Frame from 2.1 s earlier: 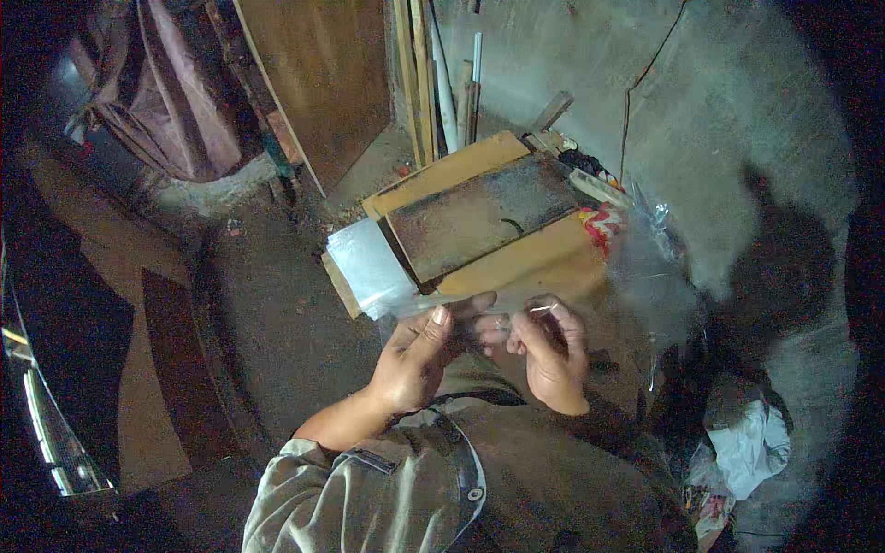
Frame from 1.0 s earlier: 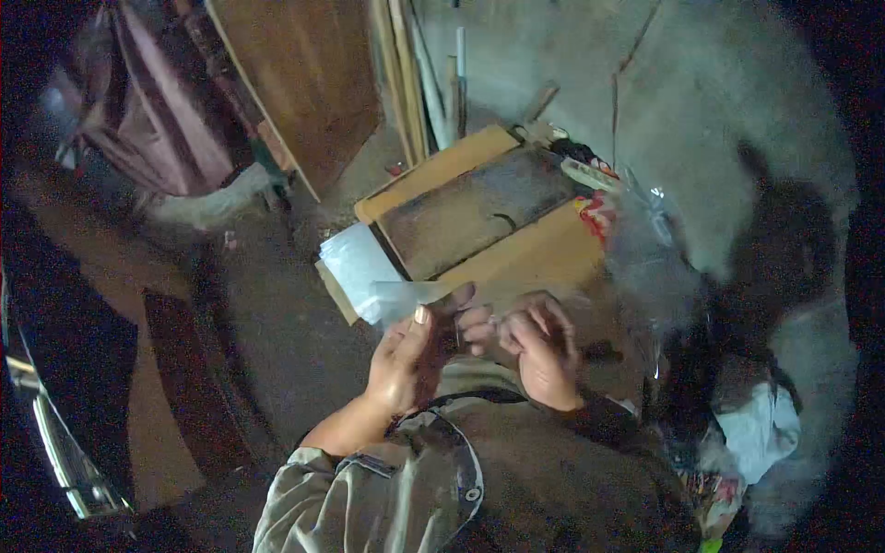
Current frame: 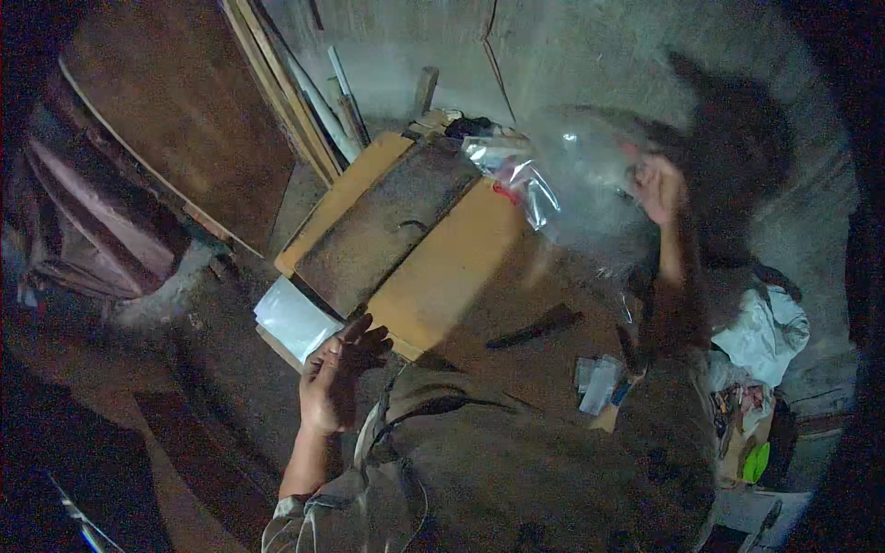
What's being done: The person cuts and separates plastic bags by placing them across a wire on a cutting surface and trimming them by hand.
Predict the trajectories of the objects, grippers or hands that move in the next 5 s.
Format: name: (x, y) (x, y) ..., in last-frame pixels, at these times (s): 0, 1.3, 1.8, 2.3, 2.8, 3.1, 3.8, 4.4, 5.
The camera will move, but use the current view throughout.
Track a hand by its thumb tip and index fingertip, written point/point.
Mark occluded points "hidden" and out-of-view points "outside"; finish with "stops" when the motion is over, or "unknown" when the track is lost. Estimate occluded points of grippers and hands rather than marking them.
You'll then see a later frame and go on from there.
clear plastic sheet: (567, 173) (529, 61) (495, 408) (543, 374) (509, 262) (531, 219) (580, 188) (588, 203) (592, 208)
left hand: (332, 341)/(366, 320) (370, 294)/(426, 294) (249, 291)/(337, 244) (264, 322)/(346, 280) (250, 315)/(316, 265) (283, 307)/(339, 271) (318, 306)/(370, 286) (334, 335)/(374, 324) (388, 379)/(396, 370)
right hand: (647, 159)/(634, 148) outside (694, 126)/(649, 101) (659, 155)/(630, 144) (646, 156)/(623, 152) (646, 171)/(630, 167) (642, 195)/(634, 194) (672, 229)/(670, 224) (574, 335)/(580, 320)

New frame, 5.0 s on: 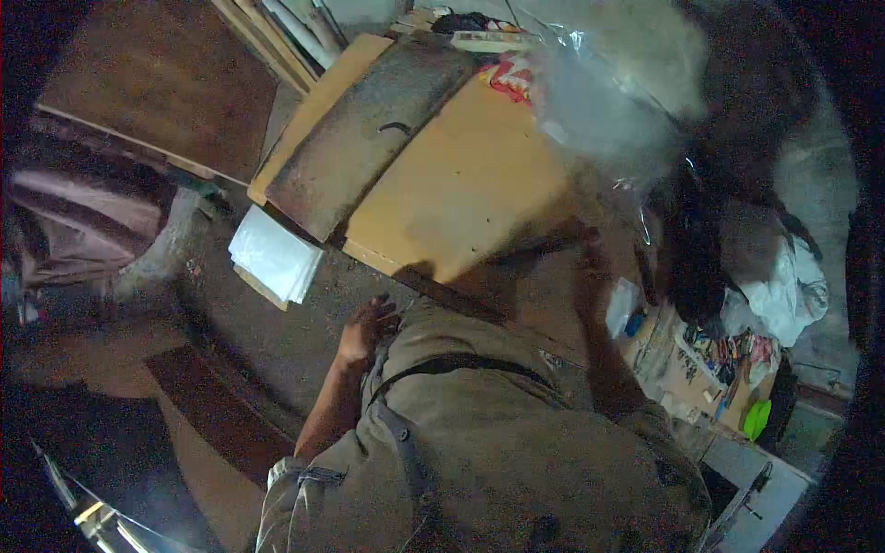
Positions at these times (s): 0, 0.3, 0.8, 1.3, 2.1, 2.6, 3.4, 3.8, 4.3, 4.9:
folded bundle of translucent plastic bags: (275, 254) (275, 254) (275, 254) (275, 254) (275, 254) (275, 254) (274, 251) (275, 248) (256, 243) (405, 176)
left hand: (374, 311)/(386, 297) (393, 308)/(402, 296) (400, 315)/(404, 297) (388, 312)/(394, 299) (320, 309)/(340, 300) (280, 290)/(294, 294) (291, 295)/(299, 299) (295, 300)/(293, 300) (295, 296)/(299, 296) (290, 294)/(302, 294)
right hand: (591, 258)/(597, 240) (456, 285)/(461, 256) (461, 292)/(467, 255) (595, 177)/(599, 160) (581, 225)/(577, 214) (444, 263)/(439, 250) (299, 290)/(276, 273) (295, 281)/(277, 274) (276, 259)/(264, 258) (474, 204)/(467, 201)

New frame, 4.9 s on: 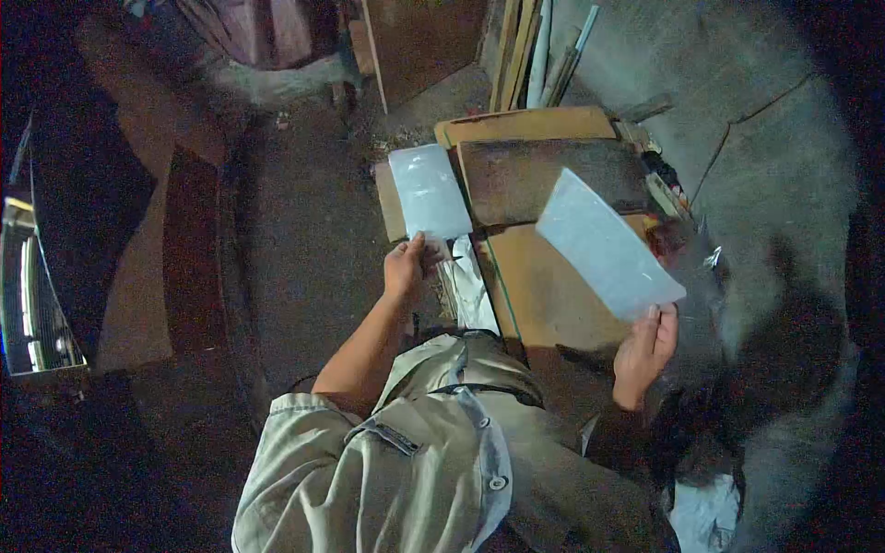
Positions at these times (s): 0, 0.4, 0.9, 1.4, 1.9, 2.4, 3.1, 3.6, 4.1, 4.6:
folded bundle of translucent plastic bags: (606, 249) (593, 295) (528, 299) (529, 289) (506, 281) (515, 297) (558, 285) (571, 284) (519, 226) (579, 295)
left hand: (420, 233)/(425, 242) (422, 239)/(429, 250) (510, 274)/(533, 281) (497, 256)/(522, 257) (465, 243)/(504, 241) (503, 278)/(506, 256) (529, 297)/(526, 322) (498, 258)/(505, 251) (476, 221)/(486, 240) (549, 300)/(512, 232)
right hand: (654, 308)/(647, 302) (644, 339)/(639, 332) (561, 374)/(557, 367) (569, 383)/(571, 359) (556, 373)/(553, 362) (527, 357)/(529, 356) (558, 324)/(559, 326) (589, 327)/(582, 316) (551, 382)/(542, 376) (575, 336)/(572, 336)

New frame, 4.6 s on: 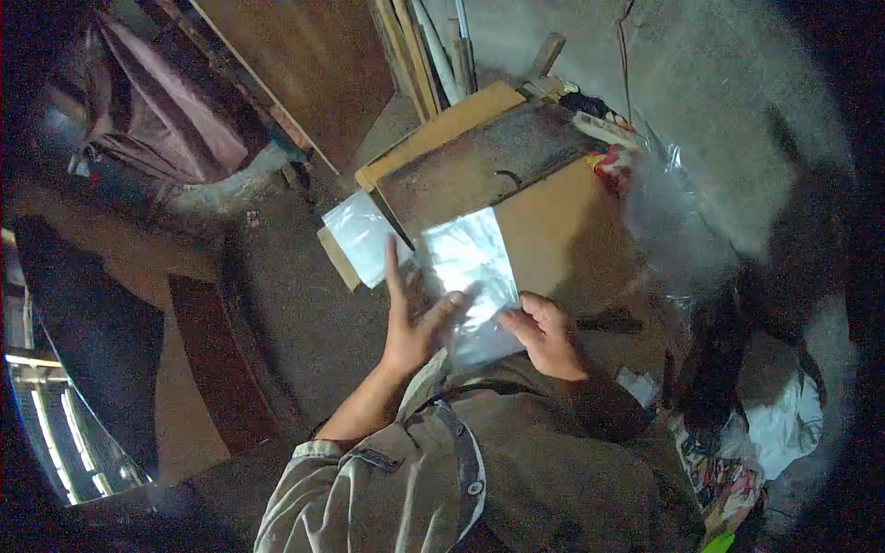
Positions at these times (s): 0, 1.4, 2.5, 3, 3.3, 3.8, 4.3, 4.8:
folded bundle of translucent plastic bags: (470, 283) (653, 300) (624, 306) stops
clear plastic sheet: hidden (480, 272) (497, 308) (461, 315) (470, 299) (452, 269) (437, 270) (456, 261)
left hand: (457, 297)/(401, 251) (337, 262)/(341, 246) (463, 302)/(419, 239) (407, 256)/(422, 271) (404, 260)/(416, 275) (383, 253)/(400, 263) (345, 238)/(362, 246) (419, 279)/(439, 283)
right hand: (502, 319)/(505, 318) (665, 306)/(672, 286) (528, 299)/(516, 291) (511, 310)/(503, 308) (557, 260)/(547, 263) (506, 296)/(506, 281) (500, 321)/(493, 322) (504, 277)/(497, 276)

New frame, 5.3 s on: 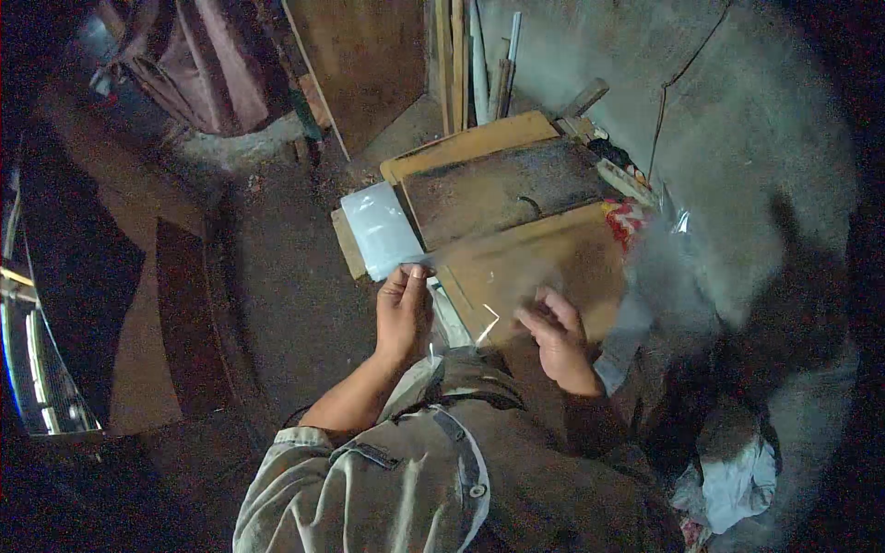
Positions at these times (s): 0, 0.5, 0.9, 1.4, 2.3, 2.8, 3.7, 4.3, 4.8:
clear plastic sheet: (481, 290) (487, 260) (458, 158) (451, 166) (442, 198) (450, 200) (463, 215) (478, 241) (486, 273)
left hand: (418, 266)/(431, 275) (413, 221)/(415, 220) (385, 103)/(375, 94) (401, 172)/(389, 152) (424, 225)/(417, 198) (450, 257)/(441, 217) (454, 248)/(444, 216) (471, 309)/(473, 271) (470, 352)/(474, 323)
right hand: (527, 305)/(524, 299) (561, 236)/(560, 230) (517, 110)/(519, 100) (509, 149)/(507, 129) (457, 202)/(451, 176) (454, 175)/(448, 154) (473, 206)/(469, 184) (512, 251)/(517, 238) (510, 301)/(522, 290)

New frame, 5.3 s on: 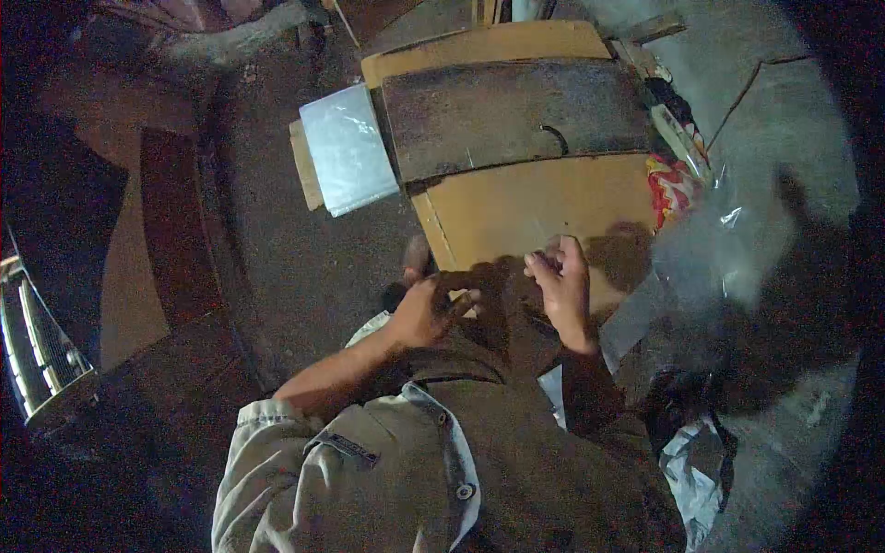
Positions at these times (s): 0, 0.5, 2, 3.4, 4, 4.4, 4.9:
clear plastic sheet: (491, 221) (485, 219) (454, 179) (454, 164) stops
small curved black blade: (557, 135) (557, 135) (557, 135) (557, 137) (485, 156) (481, 154) (562, 118)
left hand: (474, 305)/(474, 277) (485, 267)/(490, 268) (478, 241)/(467, 206) (505, 218)/(476, 168) (503, 217)/(477, 168) (503, 216)/(477, 168) (506, 209)/(475, 161)
right hand: (530, 258)/(545, 244) (500, 283)/(513, 253) (487, 190)/(484, 192) (556, 143)/(569, 138) (499, 161)/(498, 154) (495, 161)/(495, 152) (565, 129)/(569, 124)

